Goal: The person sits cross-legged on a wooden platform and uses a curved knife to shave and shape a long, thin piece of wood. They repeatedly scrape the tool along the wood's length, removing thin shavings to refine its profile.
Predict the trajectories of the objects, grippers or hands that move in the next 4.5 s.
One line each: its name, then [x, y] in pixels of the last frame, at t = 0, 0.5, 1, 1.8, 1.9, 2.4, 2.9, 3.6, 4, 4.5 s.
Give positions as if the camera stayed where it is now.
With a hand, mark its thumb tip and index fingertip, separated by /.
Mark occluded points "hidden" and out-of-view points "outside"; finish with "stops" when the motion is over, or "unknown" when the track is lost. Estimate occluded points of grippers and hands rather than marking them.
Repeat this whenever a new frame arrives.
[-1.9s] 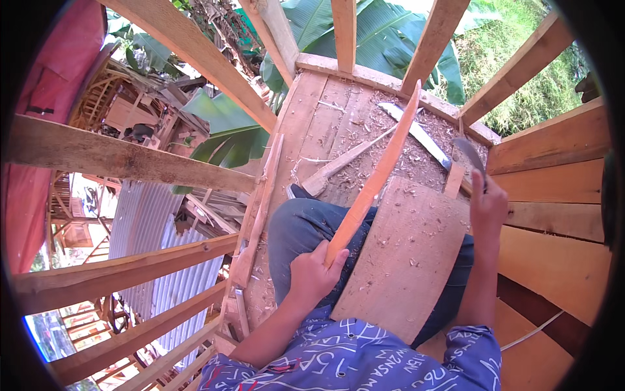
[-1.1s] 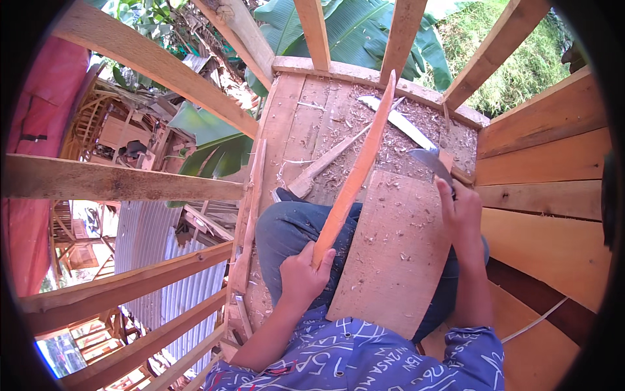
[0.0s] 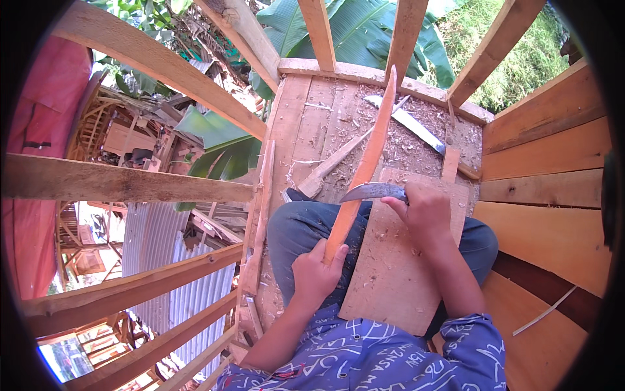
long tapered wooden piece: [363, 174] [362, 174] [365, 173] [379, 170] [380, 168] [414, 194] [410, 201] [392, 215] [384, 210] [387, 216]
curved carving knife: [385, 191] [376, 209] [485, 139] [448, 199] [451, 203] [479, 194] [525, 210] [441, 216] [388, 246] [443, 206]
left hand: [345, 246]/[332, 252] [343, 246]/[334, 248] [344, 245]/[335, 248] [339, 263]/[330, 256] [340, 264]/[330, 256] [335, 274]/[329, 272] [325, 278]/[320, 276] [309, 280]/[300, 279] stops
right hand: [382, 199]/[410, 201] [379, 220]/[406, 221] [481, 149]/[487, 170] [446, 236]/[453, 223] [450, 244]/[456, 225] [472, 238]/[485, 208] [510, 261]/[522, 232] [450, 253]/[452, 230] [413, 271]/[407, 252] [431, 252]/[434, 230]

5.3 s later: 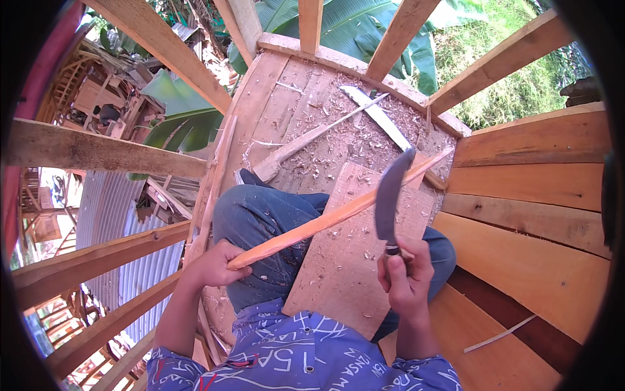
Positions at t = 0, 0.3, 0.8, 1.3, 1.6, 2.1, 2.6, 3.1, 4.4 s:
long tapered wooden piece: [344, 212] [342, 212] [334, 208] [337, 205] [338, 208] [335, 207] [331, 208] [338, 209] [340, 208]
curved carving knife: [386, 221] [387, 219] [366, 221] [368, 220] [424, 208] [380, 211] [367, 217] [388, 212] [460, 202]
right hand: [396, 255]/[402, 234] [390, 257]/[395, 234] [380, 258]/[381, 238] [376, 258]/[379, 235] [412, 245]/[412, 225] [388, 250]/[388, 231] [376, 255]/[376, 237] [396, 248]/[398, 228] [453, 233]/[453, 212]

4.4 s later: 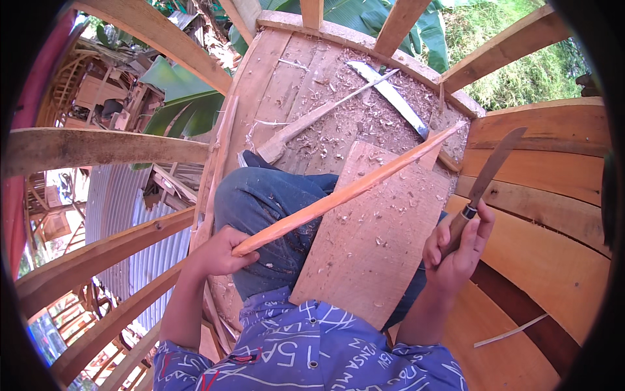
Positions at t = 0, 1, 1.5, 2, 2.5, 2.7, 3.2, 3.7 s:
long tapered wooden piece: [350, 192] [344, 190] [343, 190] [346, 186] [342, 189] [344, 189] [341, 184] [378, 174]
curved carving knife: [479, 189] [446, 189] [312, 241] [445, 188] [379, 202] [433, 197] [313, 241] [384, 231]
left hand: [256, 259]/[241, 259] [255, 259]/[240, 259] [256, 261]/[240, 262] [259, 258]/[247, 257] [260, 257]/[247, 257] [263, 256]/[251, 256] [262, 254]/[250, 254] [313, 277]/[305, 258]
right hand: [471, 223]/[472, 200] [423, 231]/[423, 207] [357, 255]/[350, 236] [415, 231]/[418, 206] [393, 238]/[392, 216] [415, 233]/[417, 210] [346, 261]/[339, 242] [381, 255]/[387, 243]

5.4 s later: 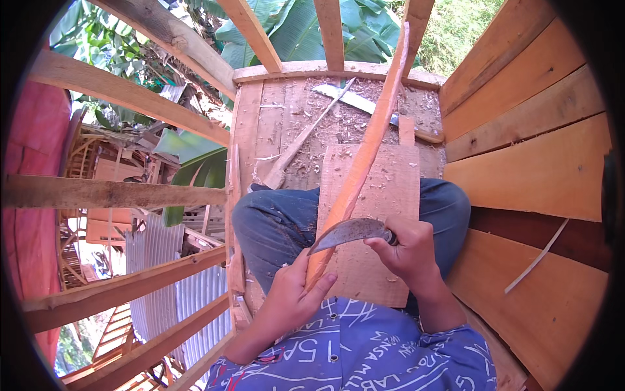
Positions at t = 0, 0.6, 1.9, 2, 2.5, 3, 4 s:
long tapered wooden piece: [364, 158] [376, 174] [366, 170] [367, 174] [383, 189] [374, 192] [363, 182]
curved carving knife: [362, 229] [434, 158] [370, 221] [377, 212] [401, 188] [399, 176] [376, 181]
left hand: [334, 273]/[323, 252] [344, 292]/[332, 279] [337, 286]/[328, 290] [340, 292]/[330, 293] [348, 303]/[337, 307] [342, 299]/[331, 303] [325, 290]/[325, 293]
right hand: [361, 240]/[392, 237] [425, 169]/[442, 189] [363, 233]/[394, 231] [371, 224]/[407, 220] [392, 197]/[426, 200] [392, 189]/[416, 199] [372, 197]/[390, 207]

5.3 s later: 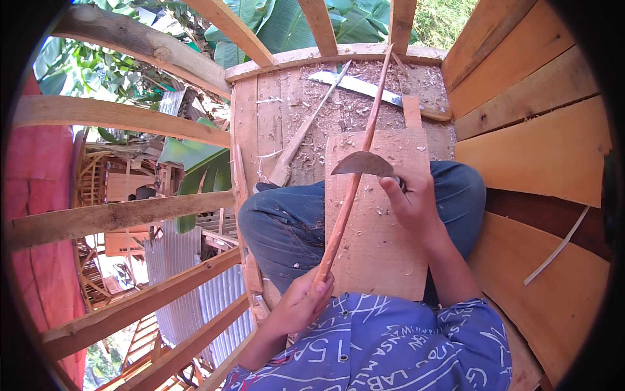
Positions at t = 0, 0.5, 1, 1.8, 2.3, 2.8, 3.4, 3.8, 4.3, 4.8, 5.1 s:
long tapered wooden piece: [357, 172] [377, 172] [348, 159] [360, 155] [345, 185] [338, 165] [348, 172] [344, 164] [340, 171] [365, 185] [341, 171]
curved carving knife: [374, 164] [437, 126] [368, 213] [376, 198] [475, 113] [358, 199] [364, 188] [361, 191] [418, 145] [441, 113] [362, 198]
left hand: [324, 284]/[329, 295] [318, 295]/[324, 305] [324, 266]/[312, 262] [332, 265]/[311, 259] [320, 276]/[304, 274] [318, 265]/[301, 261] [324, 271]/[307, 266] [324, 263]/[306, 257] [323, 262]/[305, 257] [329, 282]/[314, 275] [322, 268]/[307, 263]
right hand: [378, 183]/[393, 189] [409, 162]/[413, 181] [369, 224]/[386, 228] [376, 210]/[417, 206] [467, 134]/[481, 165] [363, 210]/[392, 209] [371, 200]/[399, 204] [372, 201]/[402, 201] [419, 160]/[438, 177] [442, 125]/[455, 151] [371, 209]/[397, 211]

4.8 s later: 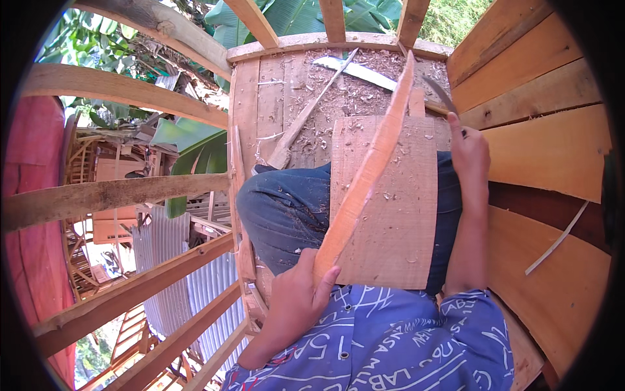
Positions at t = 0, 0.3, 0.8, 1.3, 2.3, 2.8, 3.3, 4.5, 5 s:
long tapered wooden piece: [374, 168] [350, 153] [332, 159] [350, 173] [345, 159] [344, 166] [372, 173] [385, 169] [371, 154]
curved carving knife: [448, 104] [370, 181] [404, 149] [445, 110] [363, 200] [419, 168] [436, 134] [395, 188] [400, 199]
left hand: [336, 268]/[318, 261] [328, 254]/[311, 248] [315, 258]/[302, 253] [319, 276]/[305, 269] [324, 267]/[313, 263] [322, 268]/[326, 277] [330, 284]/[332, 290] [347, 283]/[333, 280] [334, 266]/[316, 259]
right hand: [450, 116]/[459, 142] [380, 193]/[404, 197] [405, 164]/[422, 179] [441, 125]/[452, 149] [369, 211]/[399, 209] [418, 180]/[436, 191] [434, 147]/[451, 165] [400, 195]/[423, 200] [403, 210]/[424, 214]

